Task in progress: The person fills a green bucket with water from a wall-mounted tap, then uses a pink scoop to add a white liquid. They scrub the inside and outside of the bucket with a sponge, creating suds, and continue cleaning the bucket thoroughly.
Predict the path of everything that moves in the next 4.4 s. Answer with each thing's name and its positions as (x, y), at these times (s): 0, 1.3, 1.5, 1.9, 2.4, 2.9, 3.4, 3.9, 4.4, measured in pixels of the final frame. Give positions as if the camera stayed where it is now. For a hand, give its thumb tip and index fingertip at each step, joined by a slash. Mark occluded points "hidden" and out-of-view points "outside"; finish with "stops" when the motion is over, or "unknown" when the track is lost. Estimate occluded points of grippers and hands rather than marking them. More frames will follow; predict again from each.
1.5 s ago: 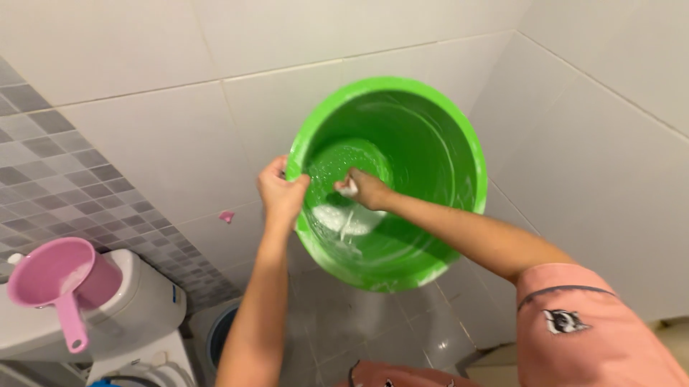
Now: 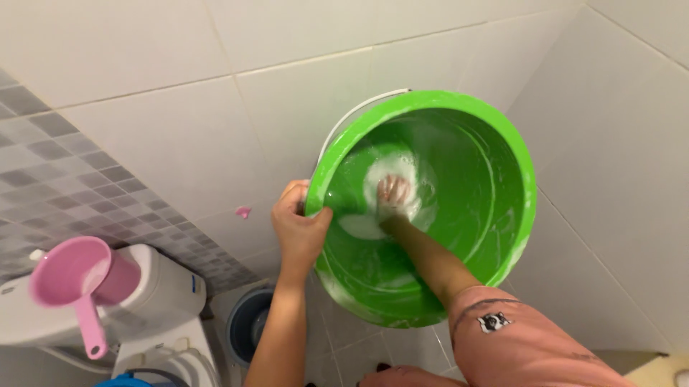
green plastic bucket: (418, 207) (418, 201) (416, 203) (416, 200) (412, 199) (413, 187) (422, 188) (431, 218) (462, 208)
orange soapy sponge: (393, 187) (344, 186) (355, 158) (390, 164) (339, 143) (354, 120) (351, 230) (419, 164) (407, 172)
left hand: (327, 205)/(320, 201) (322, 204)/(316, 200) (317, 203)/(312, 197) (317, 207)/(313, 198) (311, 200)/(308, 187) (316, 191)/(312, 182) (335, 173)/(333, 160) (359, 195)/(355, 182) (372, 210)/(363, 205)
right hand: (386, 205)/(380, 182) (323, 204)/(327, 185) (333, 193)/(327, 170) (386, 159)/(387, 155) (354, 135)/(338, 133) (370, 123)/(367, 128) (348, 231)/(340, 214) (427, 173)/(413, 159) (342, 210)/(339, 197)

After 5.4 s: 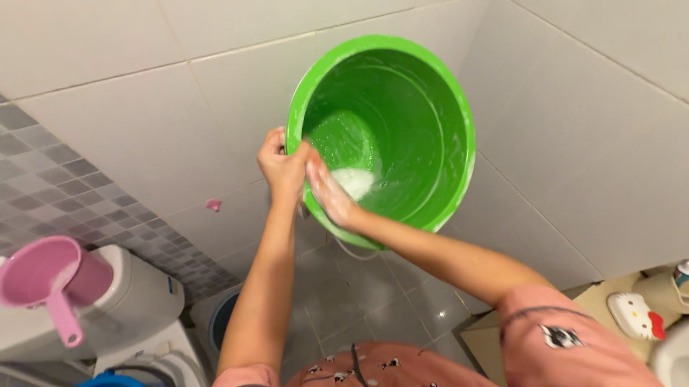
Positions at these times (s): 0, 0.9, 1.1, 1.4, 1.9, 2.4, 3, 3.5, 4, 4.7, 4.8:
green plastic bucket: (379, 144) (383, 125) (381, 113) (374, 111) (370, 124) (402, 199) (363, 207) (384, 216) (379, 180) (379, 173) (375, 178)
orange soapy sponge: (313, 161) (392, 194) (376, 167) (381, 127) (432, 78) (456, 105) (413, 149) (378, 176) (389, 111) (330, 166) (360, 110)
left hand: (304, 138)/(301, 138) (314, 113)/(299, 92) (315, 99)/(304, 87) (317, 78)/(288, 69) (371, 87)/(364, 65) (403, 143)/(387, 131) (393, 172)/(368, 169) (379, 166)/(354, 169) (365, 144)/(340, 152) (333, 111)/(312, 127) (334, 107)/(313, 124)
right hand: (314, 170)/(310, 148) (383, 191)/(394, 191) (372, 193)/(367, 163) (392, 154)/(382, 129) (434, 105)/(427, 75) (449, 126)/(445, 104) (406, 161)/(409, 151) (379, 180)/(384, 166) (381, 123)/(383, 104) (330, 171)/(325, 148) (346, 142)/(345, 118)

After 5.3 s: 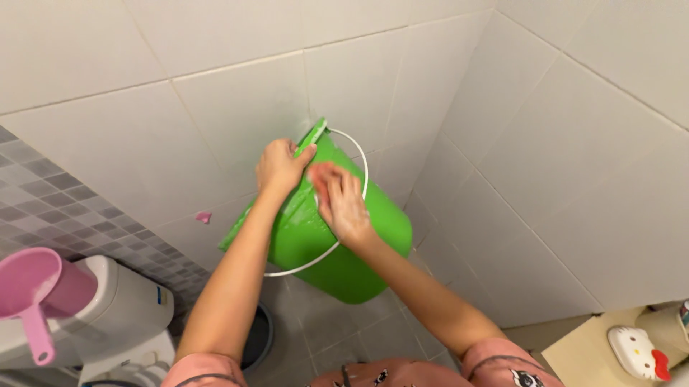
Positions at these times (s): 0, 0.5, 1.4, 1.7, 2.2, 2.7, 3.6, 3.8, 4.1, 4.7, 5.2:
green plastic bucket: (326, 217) (320, 157) (347, 189) (357, 194) (390, 198) (382, 221) (382, 242) (381, 255) (393, 250) (381, 224) (378, 225)
orange soapy sponge: (321, 177) (380, 119) (375, 100) (396, 128) (388, 229) (439, 190) (403, 174) (393, 166) (422, 163) (396, 170) (394, 147)
left hand: (314, 146)/(293, 157) (300, 93)/(268, 103) (341, 170)/(324, 170) (356, 156)/(340, 158) (384, 133)/(374, 144) (363, 281)/(366, 247) (396, 222)/(394, 206) (388, 208)/(383, 194) (380, 194)/(370, 185) (353, 196)/(347, 184) (334, 200)/(324, 191)
right hand: (334, 180)/(332, 168) (369, 145)/(382, 120) (372, 75)/(369, 85) (379, 107)/(380, 121) (398, 188)/(387, 199) (442, 155)/(438, 163) (391, 151)/(391, 163) (386, 171)/(389, 167) (415, 171)/(432, 151) (401, 177)/(406, 161) (391, 147)/(389, 149)

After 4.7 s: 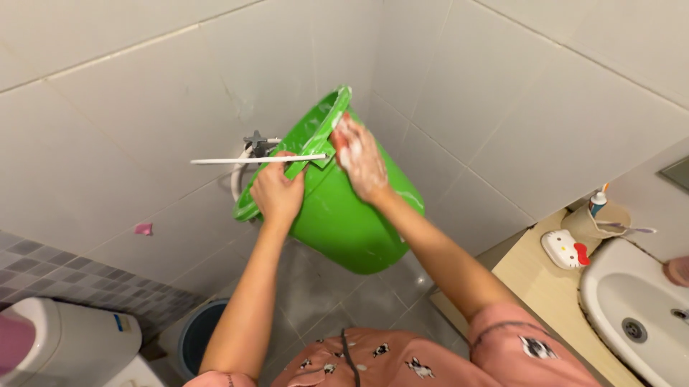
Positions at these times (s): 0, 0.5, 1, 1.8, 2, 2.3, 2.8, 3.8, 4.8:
green plastic bucket: (339, 191) (337, 193) (325, 192) (331, 184) (340, 187) (339, 183) (332, 179) (331, 142) (365, 210)
orange soapy sponge: (341, 134) (334, 112) (325, 103) (327, 176) (322, 144) (322, 156) (343, 161) (371, 110) (405, 97)
left hand: (304, 170)/(294, 159) (285, 179)/(273, 173) (269, 181)/(255, 174) (291, 162)/(276, 154) (303, 158)/(287, 149) (303, 161)/(289, 152) (333, 175)/(320, 150) (308, 253)/(298, 234) (327, 170)/(311, 167)
right hand: (348, 140)/(349, 123) (330, 112)/(330, 115) (319, 102)/(318, 101) (330, 176)/(324, 170) (326, 155)/(338, 129) (317, 156)/(333, 142) (334, 142)/(335, 146) (366, 77)/(366, 94) (400, 85)/(412, 93)

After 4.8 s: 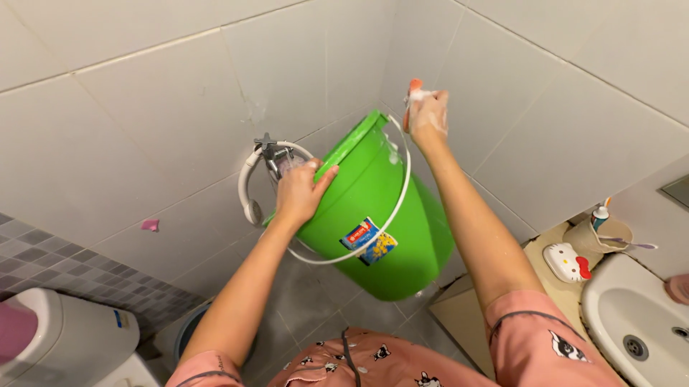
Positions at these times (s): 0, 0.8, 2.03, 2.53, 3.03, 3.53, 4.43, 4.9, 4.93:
green plastic bucket: (371, 210) (346, 179) (372, 164) (349, 164) (365, 173) (322, 163) (341, 182) (353, 185) (346, 186)
orange soapy sponge: (413, 103) (381, 123) (490, 146) (346, 157) (362, 154) (378, 151) (339, 189) (352, 170) (353, 168)
left hand: (336, 168)/(320, 165) (365, 167)/(346, 166) (309, 157)/(309, 128) (324, 164)/(329, 118) (339, 173)/(344, 138) (308, 157)/(306, 126) (313, 174)/(311, 156) (330, 165)/(332, 139) (330, 162)/(332, 136)
right hand: (410, 91)/(420, 99) (380, 129)/(374, 130) (475, 134)/(488, 143) (344, 166)/(341, 156) (289, 199)/(285, 180) (387, 161)/(366, 146) (341, 196)/(333, 185) (283, 211)/(278, 201) (283, 212)/(277, 204)

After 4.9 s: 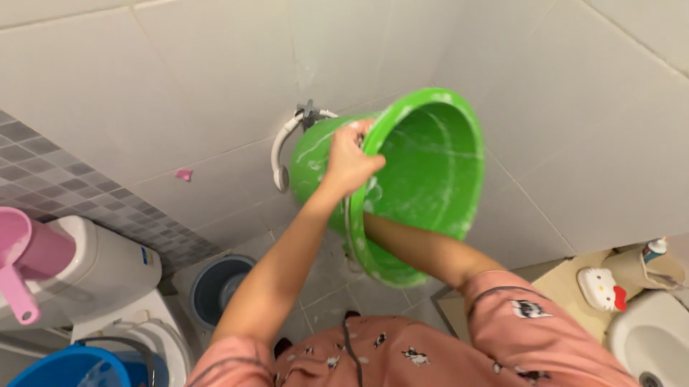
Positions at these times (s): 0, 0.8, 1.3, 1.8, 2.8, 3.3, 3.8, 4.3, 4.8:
green plastic bucket: (392, 183) (401, 172) (422, 209) (406, 195) (378, 182) (379, 189) (386, 174) (373, 191) (365, 180)
orange soapy sponge: (396, 162) (449, 116) (452, 101) (409, 152) (444, 166) (407, 153) (453, 187) (447, 186) (346, 206)
left hand: (379, 154)/(386, 128) (394, 93)/(381, 95) (398, 159)/(392, 157) (397, 142)/(383, 137) (367, 171)/(353, 166) (372, 165)/(357, 164) (370, 146)/(359, 148) (368, 146)/(357, 141) (360, 128)/(345, 128)
right hand: (317, 194)/(312, 185) (449, 150)/(448, 117) (458, 123)/(448, 107) (418, 171)/(407, 151) (437, 150)/(432, 152) (395, 160)/(398, 141) (442, 184)/(454, 170) (443, 175)/(445, 160) (327, 219)/(351, 183)

